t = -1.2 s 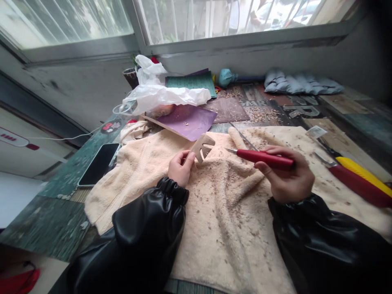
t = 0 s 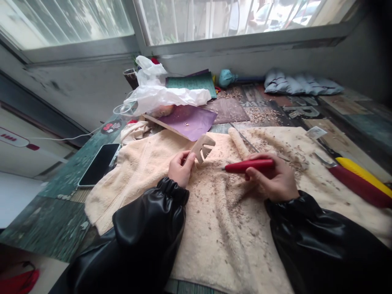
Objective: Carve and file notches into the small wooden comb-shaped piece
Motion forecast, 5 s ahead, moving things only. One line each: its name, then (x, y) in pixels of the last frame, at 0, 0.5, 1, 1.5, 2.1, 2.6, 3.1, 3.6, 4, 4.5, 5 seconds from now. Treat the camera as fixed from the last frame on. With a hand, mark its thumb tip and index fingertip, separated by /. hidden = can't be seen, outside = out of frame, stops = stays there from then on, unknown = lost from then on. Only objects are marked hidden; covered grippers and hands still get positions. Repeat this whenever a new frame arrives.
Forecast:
red-handled carving knife: (246, 167) (249, 162) (267, 164) (272, 170) (272, 164) (285, 158) (277, 169) (278, 162) (288, 161) (282, 163) (264, 161)
right hand: (248, 168)/(253, 159) (248, 168)/(256, 158) (270, 157)/(276, 155) (271, 159)/(278, 157) (269, 160)/(278, 156) (286, 157)/(303, 151) (276, 159)/(285, 157) (290, 150)/(293, 153) (309, 150)/(305, 157) (286, 150)/(295, 152) (269, 152)/(271, 152)

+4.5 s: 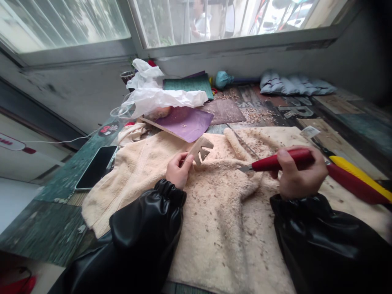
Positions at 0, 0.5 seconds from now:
red-handled carving knife: (276, 163) (259, 161)
right hand: (280, 150)/(288, 152) (263, 152)/(266, 152)

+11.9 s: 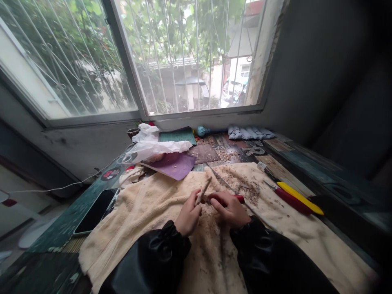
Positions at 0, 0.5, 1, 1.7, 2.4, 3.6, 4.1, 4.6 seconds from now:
small notched wooden comb piece: (203, 192) (189, 198) (191, 201) (192, 201) (189, 199) hidden hidden (184, 194)
red-handled carving knife: (225, 198) (224, 201) (253, 183) (248, 191) hidden (253, 195) stops
thin metal saw blade: (244, 203) (244, 203) (244, 203) (244, 203) (216, 163) (172, 196) (172, 193) (169, 196)
left hand: (201, 210)/(204, 194) (192, 204)/(196, 195) (193, 204)/(200, 200) (190, 200)/(200, 199) (185, 195)/(197, 196) unknown
right hand: (212, 201)/(209, 204) (223, 205)/(221, 201) (248, 185)/(249, 181) (243, 206)/(249, 206) (234, 188)/(238, 189) (211, 205)/(215, 211) (211, 207)/(213, 212) (209, 208)/(214, 215)

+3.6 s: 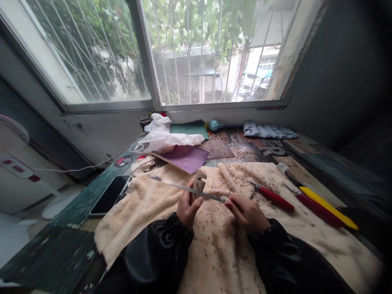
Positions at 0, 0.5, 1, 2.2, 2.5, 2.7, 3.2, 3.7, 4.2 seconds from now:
small notched wooden comb piece: hidden hidden (198, 189) (201, 189) (210, 196) (215, 205) (213, 205) hidden hidden
thin metal saw blade: (189, 189) (189, 186) (186, 189) (208, 195) (209, 192) (214, 195) (217, 209) (221, 217) (221, 217)
right hand: (227, 203)/(229, 209) (226, 205)/(227, 210) (224, 206)/(228, 213) (221, 205)/(228, 213) (234, 217)/(235, 223) (242, 223)/(242, 231) (240, 230)/(242, 246) (234, 232)/(238, 249) (238, 238)/(241, 258)

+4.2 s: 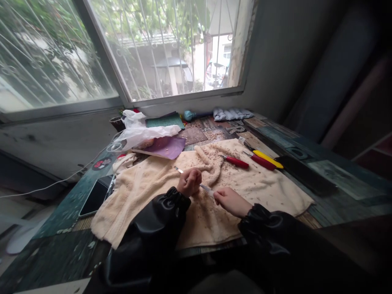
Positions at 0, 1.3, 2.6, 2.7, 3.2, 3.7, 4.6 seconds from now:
left hand: (198, 172)/(199, 183) (199, 175)/(200, 185) (192, 170)/(191, 180) (191, 169)/(192, 179) (189, 167)/(193, 178) (195, 173)/(196, 187) (188, 170)/(189, 182)
right hand: (213, 194)/(216, 205) (212, 195)/(215, 208) (208, 198)/(208, 209) (204, 194)/(203, 205) (204, 194)/(203, 205) (211, 199)/(212, 212) (210, 199)/(212, 213)

